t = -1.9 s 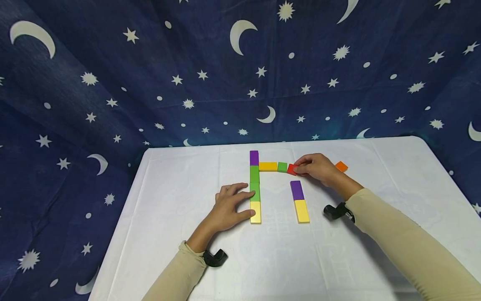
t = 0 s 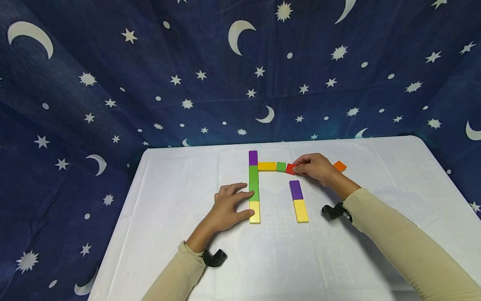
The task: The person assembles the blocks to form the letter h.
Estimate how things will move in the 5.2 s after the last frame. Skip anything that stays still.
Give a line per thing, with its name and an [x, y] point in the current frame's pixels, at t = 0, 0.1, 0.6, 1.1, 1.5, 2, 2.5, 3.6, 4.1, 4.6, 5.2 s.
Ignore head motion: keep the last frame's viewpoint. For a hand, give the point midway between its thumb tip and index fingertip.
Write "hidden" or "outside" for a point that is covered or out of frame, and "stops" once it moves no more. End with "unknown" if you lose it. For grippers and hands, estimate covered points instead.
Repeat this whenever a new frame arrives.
small orange square block: [340, 166] [340, 166] [340, 166] [340, 166] [339, 167] [339, 167] [339, 167] [334, 169] [324, 170] [312, 173] [300, 175]
right hand: [296, 168] [296, 168] [295, 166] [304, 162] [320, 155] [343, 160] [346, 165] [339, 167] [329, 167] [317, 170] [305, 173]

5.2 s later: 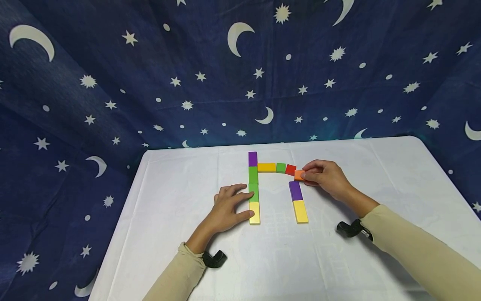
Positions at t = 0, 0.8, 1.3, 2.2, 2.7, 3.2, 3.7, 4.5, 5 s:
right hand: [305, 174] [299, 174] [299, 177] [300, 177] [298, 197] stops

